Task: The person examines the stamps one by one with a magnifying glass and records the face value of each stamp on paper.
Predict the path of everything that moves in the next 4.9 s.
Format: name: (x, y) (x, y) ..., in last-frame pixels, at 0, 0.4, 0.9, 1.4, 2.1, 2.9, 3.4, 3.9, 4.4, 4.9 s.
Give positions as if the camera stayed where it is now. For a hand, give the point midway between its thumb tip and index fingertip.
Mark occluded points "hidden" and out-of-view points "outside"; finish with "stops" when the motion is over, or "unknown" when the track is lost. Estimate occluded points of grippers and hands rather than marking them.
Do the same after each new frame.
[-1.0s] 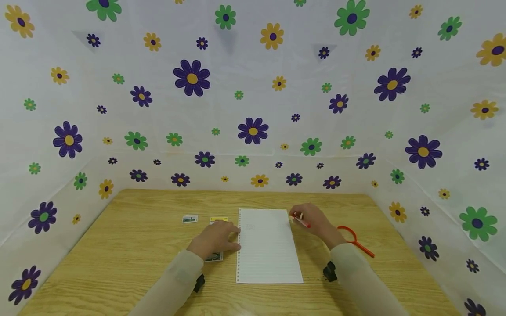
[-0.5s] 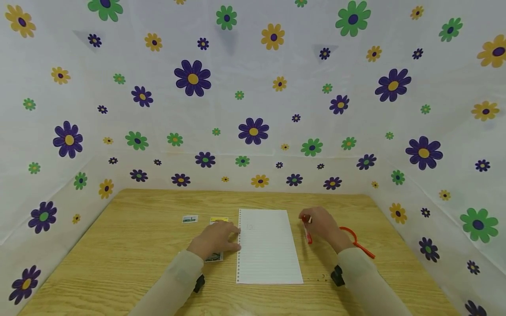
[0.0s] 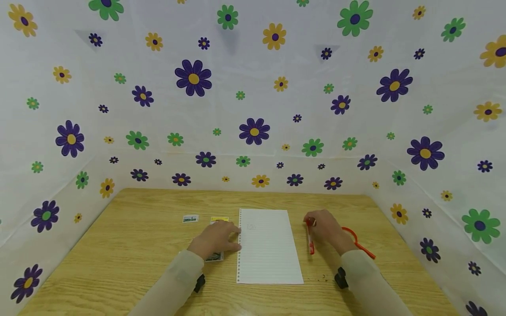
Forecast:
left hand: (243, 238) (243, 238) (243, 238) (243, 238) (243, 238) (243, 236) (241, 235) (240, 232) (231, 227) (209, 235)
right hand: (307, 222) (307, 224) (308, 226) (309, 226) (312, 226) (314, 219) (317, 218) (321, 218) (328, 220) (340, 227)

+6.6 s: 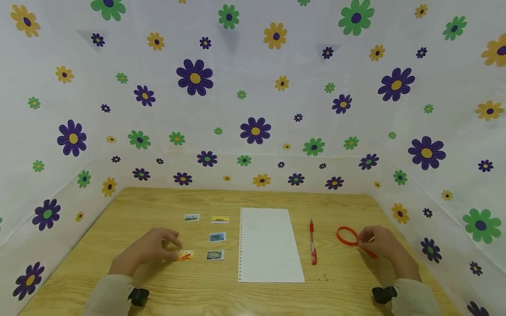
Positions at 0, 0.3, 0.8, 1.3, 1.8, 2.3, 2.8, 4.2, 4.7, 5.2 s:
red magnifying glass: (353, 240) (354, 239) (353, 238) (356, 236) (354, 238) (353, 236) (349, 233) (284, 224) (263, 225) (250, 227)
right hand: (357, 240) (358, 241) (359, 242) (360, 243) (359, 242) (358, 242) (353, 238) (292, 227) (272, 229) (259, 230)

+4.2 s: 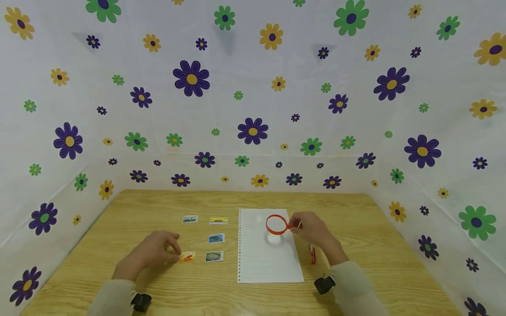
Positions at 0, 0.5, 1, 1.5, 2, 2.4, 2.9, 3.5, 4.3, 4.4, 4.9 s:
red magnifying glass: (282, 226) (262, 228) (249, 230) (238, 233) (225, 236) (218, 239) (210, 243) (205, 246) (202, 251) stops
right hand: (290, 227) (271, 229) (257, 230) (249, 233) (236, 235) (230, 238) (223, 241) (217, 245) (214, 248) stops

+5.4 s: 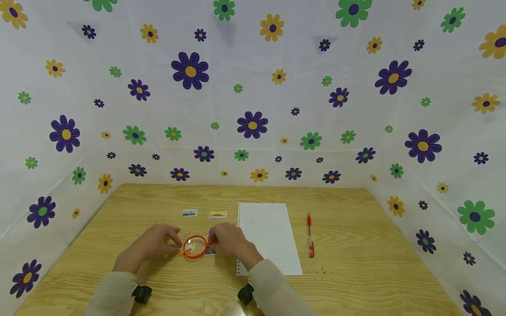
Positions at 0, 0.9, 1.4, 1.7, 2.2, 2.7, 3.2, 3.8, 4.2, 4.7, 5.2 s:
red magnifying glass: (201, 247) (201, 246) (204, 242) (216, 234) (239, 225) (260, 218) (279, 218) (301, 217) (315, 218) (328, 220) (340, 222)
right hand: (214, 244) (214, 244) (215, 241) (229, 233) (250, 225) (269, 220) (287, 220) (308, 220) (321, 221) (334, 223) (345, 225)

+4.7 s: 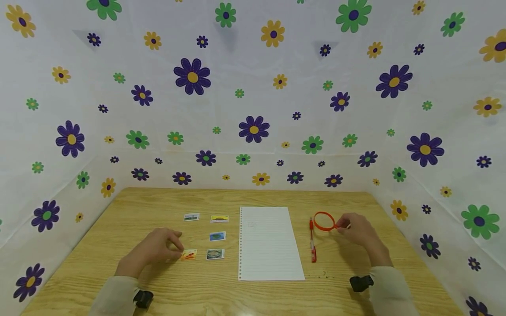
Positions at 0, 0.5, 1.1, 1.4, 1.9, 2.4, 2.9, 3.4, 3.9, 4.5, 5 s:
red magnifying glass: (330, 224) (342, 226) (345, 229) (346, 230) (347, 233) (346, 235) stops
left hand: (186, 251) (186, 251) (186, 251) (186, 251) (186, 252) (186, 251) (186, 252) (186, 251) (195, 238) (230, 229) (242, 233)
right hand: (336, 227) (348, 229) (352, 232) (352, 233) (352, 235) (353, 236) (352, 235) (349, 226) (337, 223) (319, 224) (310, 227)

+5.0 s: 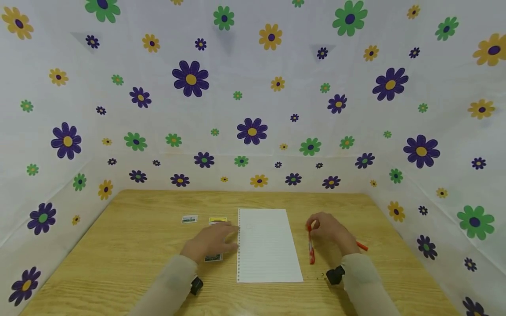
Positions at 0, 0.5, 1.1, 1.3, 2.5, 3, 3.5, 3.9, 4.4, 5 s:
red pen: (311, 242) (309, 243) (309, 243) (309, 242) (302, 212) (301, 205) (297, 205) (291, 207) (290, 210) (286, 210)
right hand: (308, 229) (307, 229) (309, 230) (309, 230) (301, 218) (296, 214) (289, 214) (283, 216) (279, 217) (273, 218)

